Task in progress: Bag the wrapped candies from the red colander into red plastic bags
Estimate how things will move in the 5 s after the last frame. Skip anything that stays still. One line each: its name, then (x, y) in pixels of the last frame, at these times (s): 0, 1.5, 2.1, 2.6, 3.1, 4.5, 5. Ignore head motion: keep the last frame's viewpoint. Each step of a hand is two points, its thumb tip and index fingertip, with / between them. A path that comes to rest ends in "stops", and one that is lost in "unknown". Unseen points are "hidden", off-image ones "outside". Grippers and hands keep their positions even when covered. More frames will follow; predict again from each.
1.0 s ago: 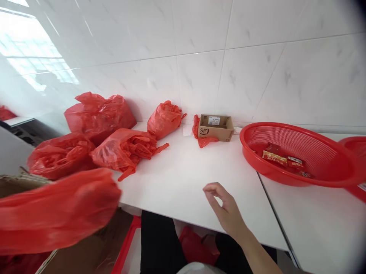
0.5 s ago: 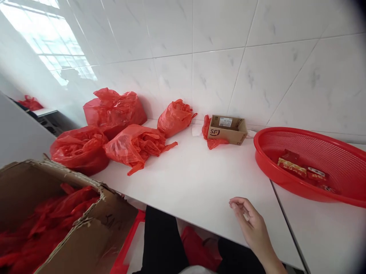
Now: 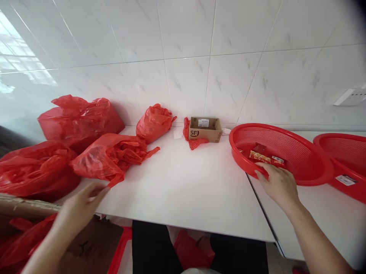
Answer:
red plastic colander: (280, 155) (247, 153) stops
red plastic bag: hidden (186, 200) (187, 203) (189, 208) (183, 210) (201, 211) (201, 210)
right hand: (257, 170)/(257, 164) (195, 193)/(193, 191) (215, 189)/(216, 189) (200, 210)/(195, 207) (226, 220)/(200, 198) (225, 168)/(209, 157) (238, 163)/(232, 158)

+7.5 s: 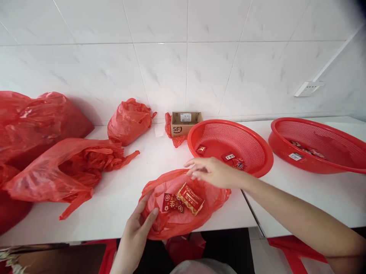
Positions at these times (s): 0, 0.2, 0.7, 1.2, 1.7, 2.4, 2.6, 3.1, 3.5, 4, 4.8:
red plastic colander: (230, 148) (230, 148) (230, 148) (230, 148) (230, 148) (230, 148) (230, 148) (230, 148) (230, 148) (230, 152) (243, 150)
red plastic bag: hidden (185, 202) (183, 204) (182, 204) (182, 205) (182, 205) (182, 208) (185, 202) (181, 204) (176, 205) (175, 211)
small red and white candy: (229, 157) (229, 153) (230, 147) (163, 208) stops
red patterned candy packet: (239, 164) (239, 164) (236, 155) (187, 189) (172, 195) (172, 195) (172, 195) (172, 195) (172, 195) (172, 195) hidden
red candy with gold lettering: (201, 149) (201, 149) (201, 149) (201, 149) (201, 149) (201, 149) (202, 150) (185, 180) (179, 208) stops
right hand: (195, 170)/(186, 164) (222, 164)/(212, 147) (228, 154)/(224, 152) (187, 198)/(169, 177) (202, 160)/(194, 155) (213, 152)/(208, 148) (198, 150)/(199, 151) (189, 169)/(186, 173) (199, 171)/(190, 164) (225, 198)/(215, 188) (227, 179)/(229, 185)

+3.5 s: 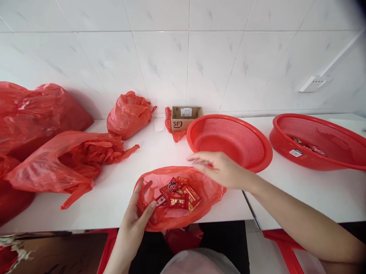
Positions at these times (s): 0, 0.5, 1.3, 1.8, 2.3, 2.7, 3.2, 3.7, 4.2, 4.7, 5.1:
red plastic colander: (229, 143) (230, 147) (242, 143) stops
red plastic bag: (179, 197) (174, 198) (173, 204) (156, 184) (157, 200) (163, 193) (169, 179) (165, 182) (161, 194) (175, 189) (166, 181)
left hand: (153, 198)/(142, 179) (155, 195)/(144, 177) (127, 211)/(128, 206) (90, 130)/(95, 144) (177, 164)/(177, 145) (163, 140)/(163, 161) (153, 162)/(164, 159) (154, 172)/(163, 166) (157, 156)/(167, 161) (171, 162)/(166, 178) (165, 164)/(170, 161)
right hand: (198, 165)/(189, 158) (222, 192)/(213, 183) (225, 174)/(227, 179) (215, 133)/(218, 138) (157, 143)/(165, 140) (165, 151)/(167, 146) (164, 147)/(154, 144) (180, 142)/(178, 145) (167, 144)/(166, 148) (157, 156)/(154, 151) (174, 159)/(174, 153)

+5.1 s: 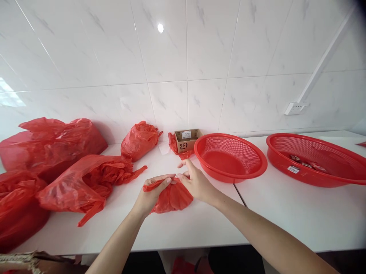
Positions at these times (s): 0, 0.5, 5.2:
red colander with white label: (317, 160) (317, 160) (215, 152)
red plastic bag: (172, 195) (178, 206) hidden
left hand: (171, 179)/(175, 177) (170, 187)/(174, 176) (130, 228)/(132, 227)
right hand: (179, 175)/(178, 170) (175, 187)/(171, 178) (218, 173)/(209, 171)

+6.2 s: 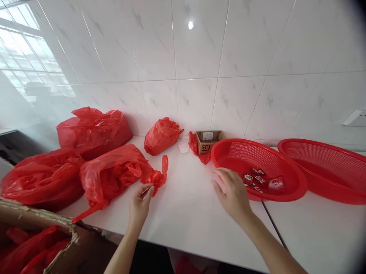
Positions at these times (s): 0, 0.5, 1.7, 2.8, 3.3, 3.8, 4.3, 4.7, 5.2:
red plastic bag: (153, 176) (182, 193) (196, 205) (203, 221) (209, 212) (193, 231) (220, 238) (216, 232) (193, 214)
dark red wrapped candies: (259, 172) (259, 172) (259, 172) (259, 172) (259, 172) (254, 178) (250, 183) (227, 201) (210, 214)
left hand: (154, 188)/(154, 186) (143, 210)/(139, 209) (178, 213)/(171, 213) (170, 210)/(178, 202) (181, 217)/(180, 201) (163, 212)/(166, 207) (185, 215)/(188, 208) (185, 213)/(185, 203) (175, 212)/(167, 199)
right hand: (214, 183)/(211, 172) (204, 193)/(199, 191) (217, 216)/(205, 213) (232, 228)/(212, 205) (243, 202)/(231, 187) (237, 183)/(232, 167) (252, 192)/(246, 185) (222, 211)/(218, 202) (220, 213)/(208, 202)

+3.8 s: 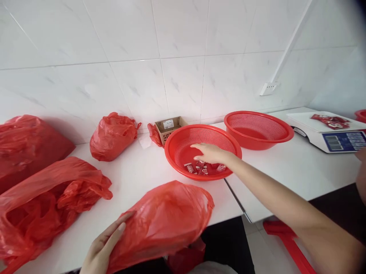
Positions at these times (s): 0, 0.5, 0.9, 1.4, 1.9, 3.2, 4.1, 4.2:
red plastic bag: (163, 223) (187, 217) (183, 213) (160, 208) (166, 209) (162, 212) (157, 207) (158, 209)
dark red wrapped candies: (209, 153) (206, 159) (176, 188) (173, 202) (161, 210) stops
red and white wrapped candies: (194, 169) (194, 169) (194, 169) (194, 169) (194, 169) hidden (156, 199) (156, 199)
left hand: (123, 223)/(130, 214) (149, 214)/(155, 204) (150, 212)/(152, 200) (138, 217)/(129, 206) (141, 219)/(136, 206) (140, 230)/(134, 209) (136, 225)/(123, 207) (137, 225)/(125, 207)
right hand: (195, 163)/(190, 150) (210, 166)/(205, 162) (177, 197)/(176, 189) (184, 195)/(173, 190) (189, 167)/(182, 156) unknown

